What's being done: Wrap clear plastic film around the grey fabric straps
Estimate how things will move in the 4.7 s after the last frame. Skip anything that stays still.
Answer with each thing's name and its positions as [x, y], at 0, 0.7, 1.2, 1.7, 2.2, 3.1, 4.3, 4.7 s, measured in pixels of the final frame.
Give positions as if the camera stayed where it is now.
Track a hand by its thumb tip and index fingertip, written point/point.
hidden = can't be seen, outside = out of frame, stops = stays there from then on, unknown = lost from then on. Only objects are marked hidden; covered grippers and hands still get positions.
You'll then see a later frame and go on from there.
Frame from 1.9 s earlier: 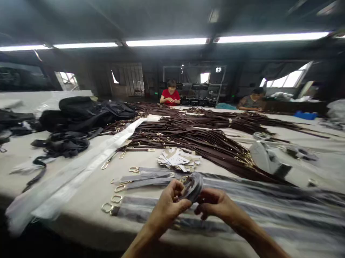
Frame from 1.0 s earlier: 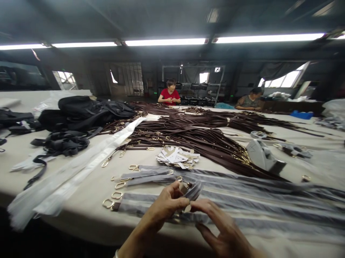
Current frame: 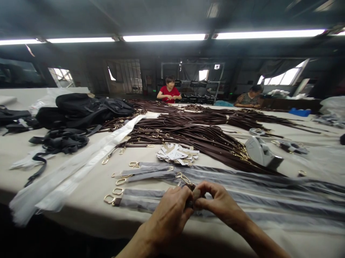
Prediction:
grey strap in clear plastic sleeve: [191, 196] [195, 203] [199, 208] [198, 201] [201, 186] [198, 179] [209, 189] [221, 215]
left hand: [188, 211]/[191, 205] [198, 215]/[197, 208] [199, 206]/[194, 201] [204, 188]/[202, 190] [207, 176]/[201, 179] [206, 170]/[199, 173] [210, 182]/[204, 184] [226, 198]/[221, 195]
right hand: [195, 203]/[195, 199] [198, 200]/[196, 199] [200, 196]/[199, 197] [211, 205]/[203, 190] [284, 146]/[282, 148] [283, 154]/[282, 159] [213, 184]/[221, 190] [222, 196]/[220, 195]

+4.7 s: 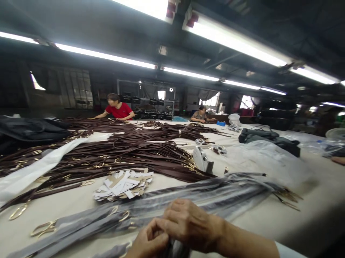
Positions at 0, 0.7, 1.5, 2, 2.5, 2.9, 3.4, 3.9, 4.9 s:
grey strap in clear plastic sleeve: [177, 248] [224, 156] stops
grey strap in clear plastic sleeve: [229, 210] [229, 210] [177, 236] [208, 216] outside outside outside outside outside
left hand: [165, 233]/[167, 228] outside/[139, 250] unknown
right hand: [165, 230]/[164, 229] [195, 178]/[197, 179] [176, 253]/[178, 240] [219, 217]/[223, 220] [175, 232]/outside outside outside [152, 251]/outside outside

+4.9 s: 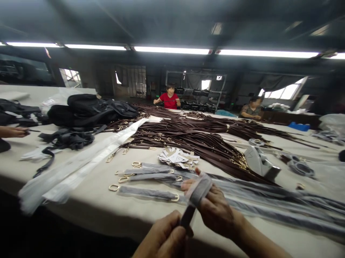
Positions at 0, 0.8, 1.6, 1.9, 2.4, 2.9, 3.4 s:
grey strap in clear plastic sleeve: [197, 193] [186, 179] [177, 177] [175, 177] [172, 195] [180, 164] [184, 200]
left hand: [187, 227]/[188, 240] [180, 192]/[185, 198] [170, 191]/[176, 196] [161, 230]/[161, 219] [173, 193]/[174, 209] [182, 204]/[186, 201] [168, 221]/[172, 215]
right hand: [196, 202]/[182, 196] [187, 178]/[174, 171] [177, 169]/[165, 168] [174, 189]/[180, 190] [180, 180]/[168, 203] [173, 172]/[176, 173] [186, 225]/[187, 216]

